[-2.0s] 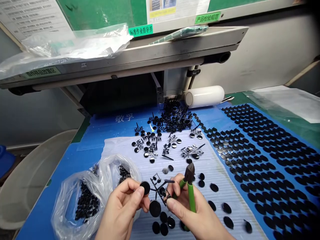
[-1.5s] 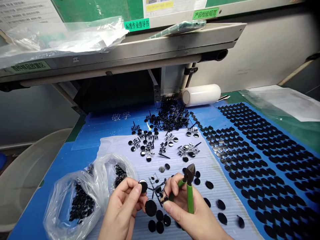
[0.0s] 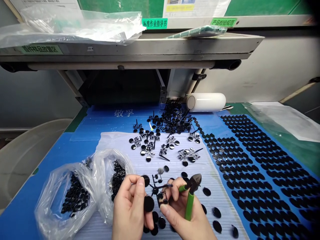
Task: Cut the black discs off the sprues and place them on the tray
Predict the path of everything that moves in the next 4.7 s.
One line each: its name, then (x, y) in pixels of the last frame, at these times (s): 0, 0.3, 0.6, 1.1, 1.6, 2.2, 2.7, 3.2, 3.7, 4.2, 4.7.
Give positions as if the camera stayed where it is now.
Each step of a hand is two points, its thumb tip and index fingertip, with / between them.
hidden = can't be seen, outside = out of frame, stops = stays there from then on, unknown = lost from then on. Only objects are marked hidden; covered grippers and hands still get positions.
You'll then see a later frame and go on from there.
green-handled cutters: (190, 193) (196, 209) (168, 218) (169, 227) (132, 222) (134, 213) (134, 215) (134, 219) (138, 224) (138, 224) (146, 210)
black plastic sprue: (158, 189) (157, 188) (163, 200) (163, 210) (122, 206) (126, 195) (126, 197) (126, 205) (129, 205) (127, 207) (118, 195)
larger black disc: (149, 204) (147, 199) (148, 212) (146, 223) (94, 238) outside outside outside outside outside outside
small black disc: (145, 181) (146, 177) (151, 186) (151, 194) (102, 207) (104, 215) (104, 221) (113, 220) (116, 226) (115, 230) (121, 225)
left hand: (145, 178)/(145, 188) (143, 175)/(146, 181) (148, 180)/(151, 190) (148, 188)/(151, 198) (97, 203)/(98, 220) (100, 214)/outside (101, 221)/outside (108, 226)/outside (113, 230)/outside (114, 229)/outside (120, 223)/(121, 237)
right hand: (165, 203)/(175, 200) (168, 208)/(178, 207) (175, 226)/(160, 215) (173, 234)/(156, 223) (142, 228)/(129, 231) (145, 224)/(131, 216) (145, 223)/(132, 218) (147, 227)/(136, 223) (150, 231)/(136, 224) (149, 225)/(140, 223) (155, 215)/(149, 216)

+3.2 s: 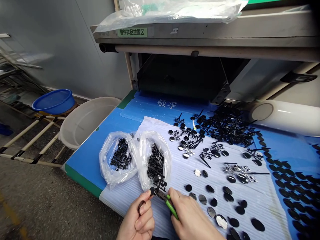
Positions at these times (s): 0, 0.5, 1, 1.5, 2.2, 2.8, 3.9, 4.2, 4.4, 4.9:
green-handled cutters: (167, 201) (173, 207) (173, 207) (183, 200) (204, 187) (204, 187) (211, 185) (189, 212) stops
black plastic sprue: (161, 185) (166, 187) (165, 187) (156, 174) (156, 174) (165, 178) (179, 196) (175, 187) (175, 189) (175, 191)
larger black disc: (141, 207) (145, 215) (146, 218) (153, 219) hidden hidden hidden hidden hidden hidden
small black disc: (152, 191) (158, 197) (159, 199) (157, 198) hidden hidden hidden hidden hidden hidden
left hand: (145, 193)/(143, 205) (155, 198)/(143, 217) (157, 198)/(148, 218) (156, 197)/(156, 208) (162, 201)/(165, 200) (160, 190)/(170, 184) (183, 204)/(179, 196) (178, 194)/(172, 185) (180, 195)/(172, 185) (179, 195)/(172, 189)
right hand: (180, 215)/(170, 205) (185, 220)/(172, 206) (184, 215)/(176, 207) (192, 210)/(188, 207) (198, 196)/(202, 198) (193, 191)/(196, 197) (197, 193)/(201, 192) (202, 228)/(190, 212) (200, 226)/(189, 211) (198, 220)/(192, 213)

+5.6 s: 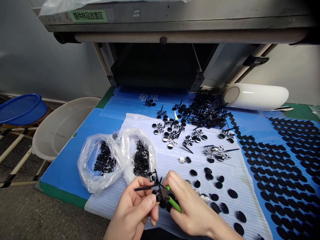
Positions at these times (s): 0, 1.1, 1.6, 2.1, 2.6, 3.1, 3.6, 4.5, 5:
green-handled cutters: (170, 199) (162, 183) (165, 174) (161, 181) (163, 186) (155, 188) (146, 182) (122, 157) (159, 162)
black plastic sprue: (157, 186) (148, 176) (143, 157) (149, 178) (150, 185) (139, 189) (128, 188) (87, 163) hidden
left hand: (155, 194)/(153, 187) (146, 178)/(145, 174) (136, 159)/(135, 157) (145, 181)/(143, 176) (145, 186)/(143, 184) (132, 189)/(132, 188) (121, 190)/(122, 188) (84, 165)/(87, 159) (129, 111)/(126, 103)
right hand: (180, 208)/(167, 195) (173, 192)/(168, 187) (174, 183)/(169, 178) (169, 191)/(159, 180) (171, 195)/(161, 185) (163, 195)/(154, 189) (154, 190)/(141, 179) (134, 163)/(129, 160) unknown

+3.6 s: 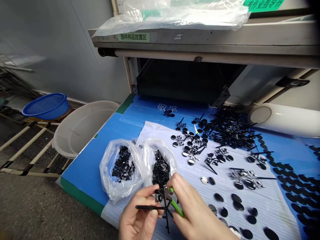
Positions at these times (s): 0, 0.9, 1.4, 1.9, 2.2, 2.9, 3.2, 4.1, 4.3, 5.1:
green-handled cutters: (173, 201) (146, 168) (186, 180) (239, 195) (262, 195) (291, 220) (286, 216) outside outside (228, 239)
black plastic sprue: (162, 207) (112, 169) hidden hidden hidden hidden hidden hidden hidden hidden
black plastic sprue: (179, 140) (179, 140) (179, 140) (180, 136) (215, 183) (239, 212) (230, 206) (232, 229) (234, 232) (231, 217)
larger black disc: hidden hidden (181, 143) (180, 140) (214, 196) (243, 237) (223, 219) (228, 234) (230, 236) (217, 224)
small black disc: hidden hidden (180, 135) (179, 131) (208, 174) (228, 203) (215, 193) (233, 206) (235, 209) (223, 199)
left hand: (157, 207)/(157, 205) (112, 171)/(113, 165) (155, 121)/(150, 113) (183, 143)/(180, 132) (215, 200)/(214, 171) outside/(222, 189) (214, 189)/(209, 194) (226, 195)/(227, 215) (228, 196)/(229, 218) (219, 191)/(217, 209)
right hand: (182, 212)/(168, 196) (159, 176)/(153, 173) unknown

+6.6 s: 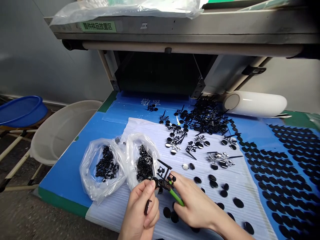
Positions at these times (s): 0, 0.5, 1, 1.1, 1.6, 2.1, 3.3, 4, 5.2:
green-handled cutters: (172, 192) (159, 197) (209, 184) (209, 183) (186, 178) (182, 177) (169, 195) (171, 201) (167, 180)
black plastic sprue: (165, 175) (147, 163) (147, 163) (147, 163) (148, 166) (162, 183) (158, 183) (158, 181) (145, 169)
larger black disc: (147, 207) (135, 215) hidden hidden hidden hidden hidden hidden hidden
small black disc: (154, 183) (140, 191) hidden hidden hidden hidden hidden hidden hidden
left hand: (153, 180)/(152, 195) (138, 190)/(138, 206) (195, 168)/(189, 175) (190, 170)/(189, 176) (143, 177)/(148, 168) (154, 184)/(155, 183) (151, 178)/(154, 183) (151, 177)/(153, 178) (141, 169)/(143, 166)
right hand: (182, 203)/(170, 193) (177, 210)/(170, 205) (215, 199)/(208, 192) (215, 199)/(206, 192) (179, 190)/(176, 181) (172, 192)/(174, 187) (177, 201)/(172, 198) (181, 213)/(167, 197) (177, 191)/(171, 185)

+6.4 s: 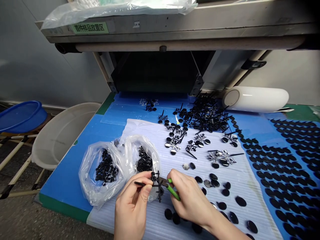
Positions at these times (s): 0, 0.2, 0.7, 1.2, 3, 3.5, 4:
green-handled cutters: (169, 187) (168, 187) (168, 188) (147, 184) (135, 152) (177, 162) (261, 212)
black plastic sprue: (157, 185) (156, 185) (157, 192) (131, 192) (96, 174) hidden hidden
clear plastic bag of black parts: (143, 161) (143, 161) (143, 161) (143, 161) (121, 155) (120, 144) (120, 144)
left hand: (148, 185)/(152, 185) (147, 183)/(150, 185) (147, 190)/(152, 192) (121, 192)/(126, 193) (97, 171)/(100, 175) unknown
right hand: (177, 194)/(173, 192) (177, 196)/(170, 190) (177, 198)/(167, 187) (157, 189)/(148, 185) (130, 158)/(128, 150) (177, 179)/(166, 163) (260, 227)/(240, 200)

